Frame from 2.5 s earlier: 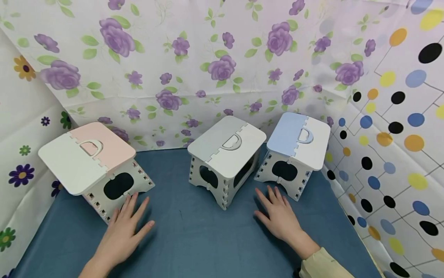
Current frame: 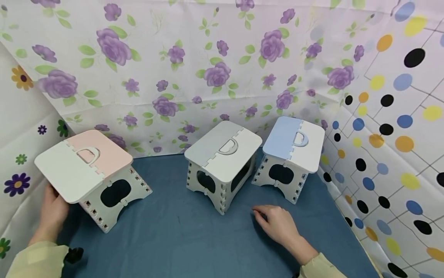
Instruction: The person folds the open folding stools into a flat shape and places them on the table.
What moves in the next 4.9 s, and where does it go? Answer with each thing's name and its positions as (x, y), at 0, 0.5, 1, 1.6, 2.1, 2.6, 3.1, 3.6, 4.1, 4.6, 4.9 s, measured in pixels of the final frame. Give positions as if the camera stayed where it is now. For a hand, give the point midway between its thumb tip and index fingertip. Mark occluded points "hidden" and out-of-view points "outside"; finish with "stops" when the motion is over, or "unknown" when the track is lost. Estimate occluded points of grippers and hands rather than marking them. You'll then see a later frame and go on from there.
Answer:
pink and white folding stool: (93, 175) (93, 176) (93, 177) (92, 183) (90, 191) (91, 196) (94, 198) (105, 199) (112, 201) (122, 203) (122, 202)
right hand: (250, 209) (251, 209) (250, 211) (244, 212) (240, 209) (232, 215) (219, 220) (205, 218) (184, 218) (166, 217) (161, 216)

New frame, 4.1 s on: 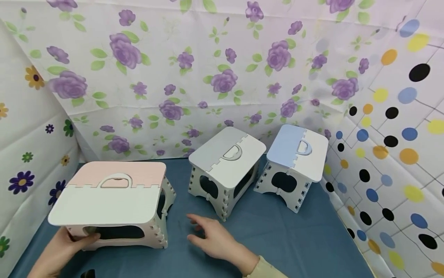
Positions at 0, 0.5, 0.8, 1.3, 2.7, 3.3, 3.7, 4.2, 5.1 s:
pink and white folding stool: (113, 202) (123, 205) (124, 204) (124, 204) (128, 204) stops
left hand: (97, 215) (103, 219) (106, 220) (107, 218) (112, 217) stops
right hand: (185, 223) (168, 221) (163, 220) stops

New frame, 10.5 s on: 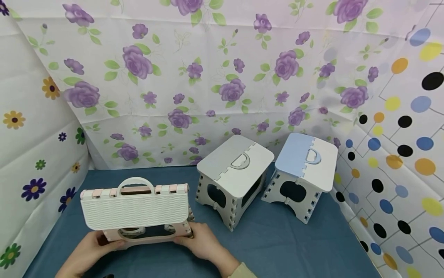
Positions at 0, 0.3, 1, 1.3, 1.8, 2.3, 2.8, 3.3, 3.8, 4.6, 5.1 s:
pink and white folding stool: (137, 212) (138, 212) (137, 213) (136, 213) (137, 213) (137, 213) (138, 210) (142, 205) (135, 202) (145, 208) (145, 209)
left hand: (125, 229) (123, 224) (123, 225) (123, 226) (124, 231) (124, 232) (125, 230) (124, 227) (116, 224) (110, 227) (109, 226)
right hand: (173, 230) (185, 227) (183, 225) (183, 228) (185, 227) (187, 228) (184, 228) (182, 226) (176, 226) (173, 237) (172, 236)

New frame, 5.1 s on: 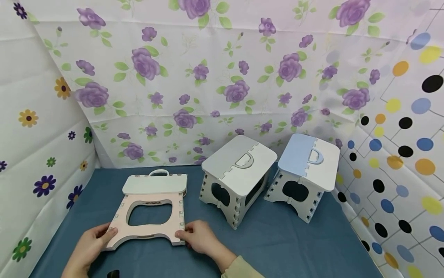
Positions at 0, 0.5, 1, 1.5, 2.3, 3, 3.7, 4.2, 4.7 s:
pink and white folding stool: (151, 207) (150, 207) (140, 205) (126, 203) (118, 203) stops
left hand: (115, 222) (119, 225) (108, 225) (88, 230) (80, 229) (83, 226) (86, 209) (111, 193) (173, 187)
right hand: (176, 234) (173, 231) (164, 229) (150, 226) (143, 225) (155, 233) (225, 215) (250, 202) (263, 186)

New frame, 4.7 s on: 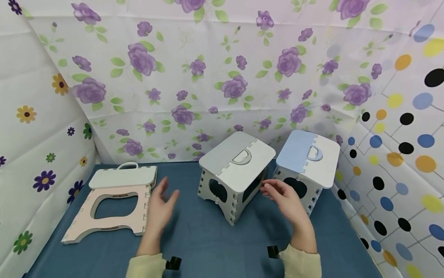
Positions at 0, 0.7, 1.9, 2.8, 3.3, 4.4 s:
gray and white folding stool: (236, 175) (236, 174) (229, 178) (221, 185) (221, 188) (219, 192)
left hand: (171, 183) (205, 180) (198, 185) (188, 190) (188, 190) (181, 189)
right hand: (260, 183) (260, 182) (260, 181) (255, 179) (255, 178) (244, 192)

